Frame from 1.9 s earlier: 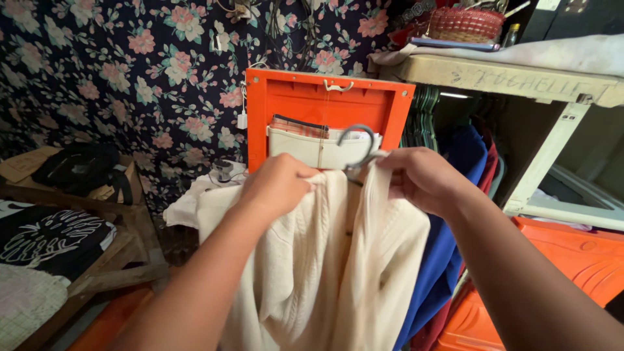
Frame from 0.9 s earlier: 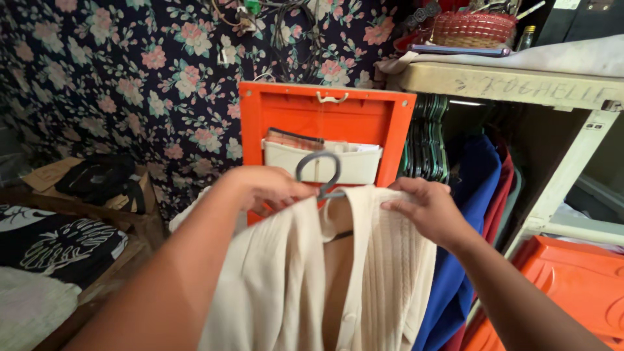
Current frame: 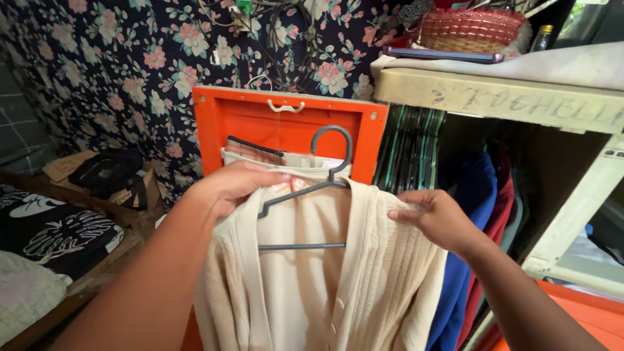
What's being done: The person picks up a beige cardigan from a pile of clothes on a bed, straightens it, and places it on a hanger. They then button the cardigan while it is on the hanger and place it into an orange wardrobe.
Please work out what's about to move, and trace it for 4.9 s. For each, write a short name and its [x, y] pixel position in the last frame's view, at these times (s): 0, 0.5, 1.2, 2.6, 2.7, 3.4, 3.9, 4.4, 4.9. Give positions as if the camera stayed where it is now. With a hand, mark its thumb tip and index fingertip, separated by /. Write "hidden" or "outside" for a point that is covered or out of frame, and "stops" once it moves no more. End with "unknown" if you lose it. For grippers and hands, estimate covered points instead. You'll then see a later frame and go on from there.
beige knit cardigan: [320, 270] [338, 272] [346, 272] [358, 265] [360, 263] [365, 263] [364, 254] [355, 249] [339, 248]
gray plastic hanger: [331, 182] [344, 194] [353, 193] [352, 195] [353, 193] [351, 196] [356, 157] [351, 149] [343, 147]
left hand: [284, 178]/[290, 183] [291, 194]/[305, 194] [312, 202]/[311, 200] [336, 145]/[339, 161] [333, 145]/[340, 162] [365, 167]/[358, 168] [338, 210]/[296, 172] [306, 187]/[304, 181] [295, 177]/[290, 166]
right hand: [391, 214]/[388, 210] [402, 220]/[399, 219] [407, 218]/[401, 215] [404, 217]/[413, 219] [404, 213]/[415, 213] [394, 215]/[409, 221] [404, 192]/[416, 198] [407, 180]/[409, 181] [399, 181]/[388, 155]

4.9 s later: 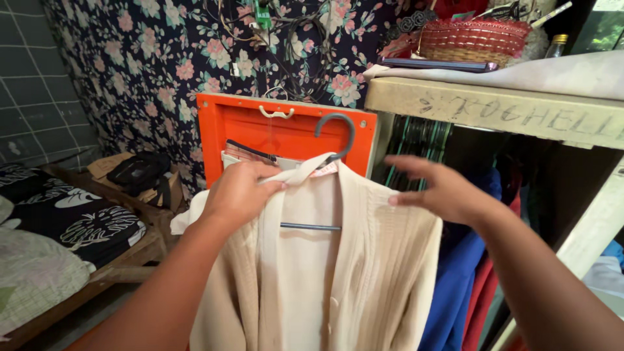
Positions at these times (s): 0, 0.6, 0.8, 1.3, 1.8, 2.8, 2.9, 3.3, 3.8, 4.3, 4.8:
beige knit cardigan: [317, 261] [300, 247] [297, 246] [293, 256] [280, 268] [288, 263] [288, 263] [284, 263] [283, 259] [275, 263] [269, 258]
gray plastic hanger: [334, 159] [309, 130] [305, 136] [297, 154] stops
left hand: [283, 186]/[281, 175] [275, 174]/[261, 158] [268, 174]/[263, 165] [259, 196]/[253, 186] [291, 192]/[289, 186] [273, 250]/[259, 232] [246, 224]/[225, 203] [217, 206]/[203, 182] [221, 186]/[220, 174] [218, 223]/[204, 190] [245, 226]/[220, 198]
right hand: [390, 197]/[382, 170] [359, 166]/[366, 171] [352, 168]/[361, 176] [350, 191]/[362, 188] [346, 196]/[359, 194] [356, 246]/[369, 240] [386, 229]/[401, 222] [397, 213]/[410, 202] [277, 221]/[282, 212] [241, 197]/[245, 191] [238, 167]/[241, 172]

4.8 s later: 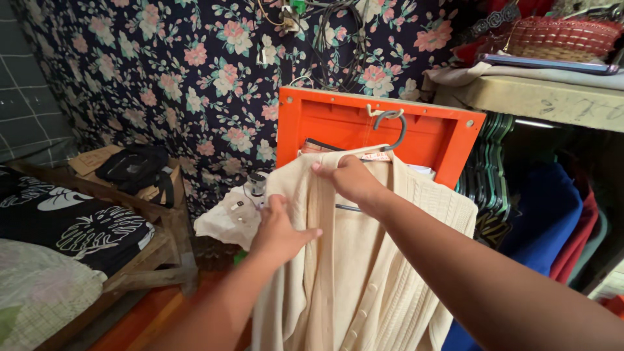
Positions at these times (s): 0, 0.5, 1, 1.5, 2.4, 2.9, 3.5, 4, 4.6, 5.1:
beige knit cardigan: [351, 258] [338, 245] [339, 250] [356, 256] [363, 255] [359, 254] [358, 260] [362, 262] [357, 264] [356, 266]
left hand: [313, 227]/[279, 199] [249, 156]/[246, 157] [288, 160]/[284, 164] [316, 176]/[307, 172] [321, 179]/[315, 169] [332, 221]/[323, 207] [328, 249]/[322, 246] [338, 324]/[331, 325] outside outside/[344, 349]
right hand: [314, 166]/[311, 171] [335, 157]/[338, 165] [424, 190]/[433, 184] [454, 184]/[460, 181] [428, 193]/[435, 186] [402, 228]/[414, 236] [407, 247]/[410, 247] [392, 331]/[397, 333] [392, 341]/[392, 340] [390, 334]/[384, 340]

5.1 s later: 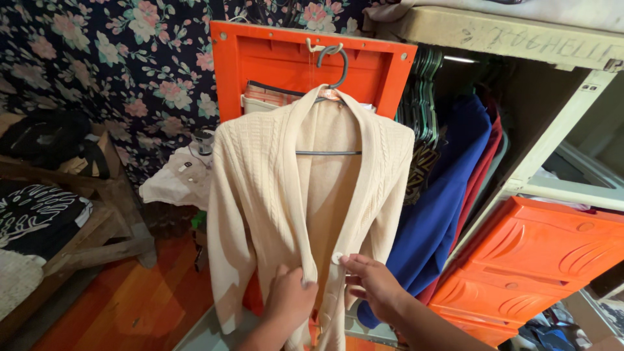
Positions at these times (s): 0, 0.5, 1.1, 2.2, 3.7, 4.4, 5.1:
left hand: [314, 285]/[305, 279] [311, 270]/[306, 257] [311, 258]/[309, 255] [328, 254]/[324, 244] [332, 232]/[319, 222] [327, 227]/[318, 229] [329, 223]/[320, 226]
right hand: [343, 258]/[339, 264] [335, 250]/[333, 257] [338, 259]/[354, 262] [334, 254]/[338, 258] [339, 223]/[337, 224] [334, 222]/[341, 220] [326, 236]/[335, 229]

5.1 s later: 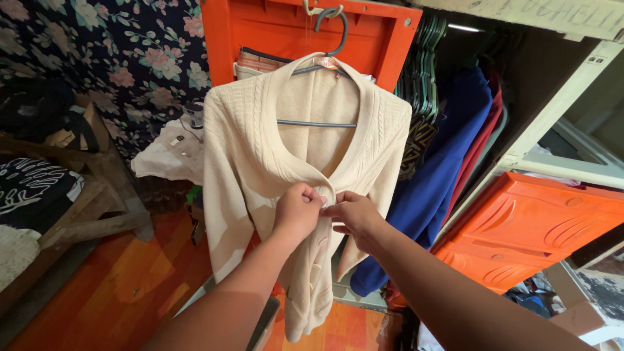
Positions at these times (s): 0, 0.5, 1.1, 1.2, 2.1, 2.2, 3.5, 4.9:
left hand: [325, 200]/[316, 202] [326, 182]/[322, 186] [334, 202]/[324, 197] [331, 202]/[323, 200] [312, 194]/[317, 195] [311, 191]/[315, 193] [319, 182]/[315, 171] [332, 191]/[329, 181]
right hand: [322, 213]/[331, 206] [322, 213]/[325, 213] [333, 180]/[327, 187] [330, 180]/[325, 187] [323, 201]/[330, 183] [314, 208]/[322, 172] [337, 183]/[340, 179] [339, 182]/[337, 192]

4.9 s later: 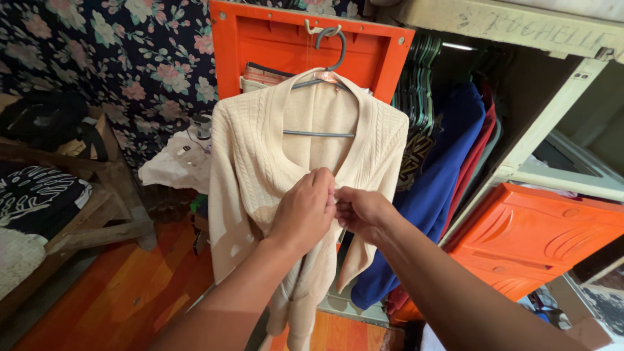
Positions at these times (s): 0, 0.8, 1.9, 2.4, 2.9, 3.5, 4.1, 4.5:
beige knit cardigan: [304, 175] [307, 180] [304, 180] [303, 175] [305, 182] [304, 187] stops
left hand: [329, 197]/[325, 187] [327, 195]/[319, 197] [332, 204]/[333, 193] [319, 203]/[324, 194] [293, 201]/[303, 195] [284, 213]/[294, 199] [304, 212]/[300, 199] [304, 213]/[290, 202]
right hand: [336, 190]/[334, 199] [331, 192]/[332, 201] [332, 180]/[330, 183] [318, 181]/[333, 179] [330, 191]/[334, 193] [343, 190]/[342, 191] [338, 196]/[341, 199] [331, 206]/[340, 212]

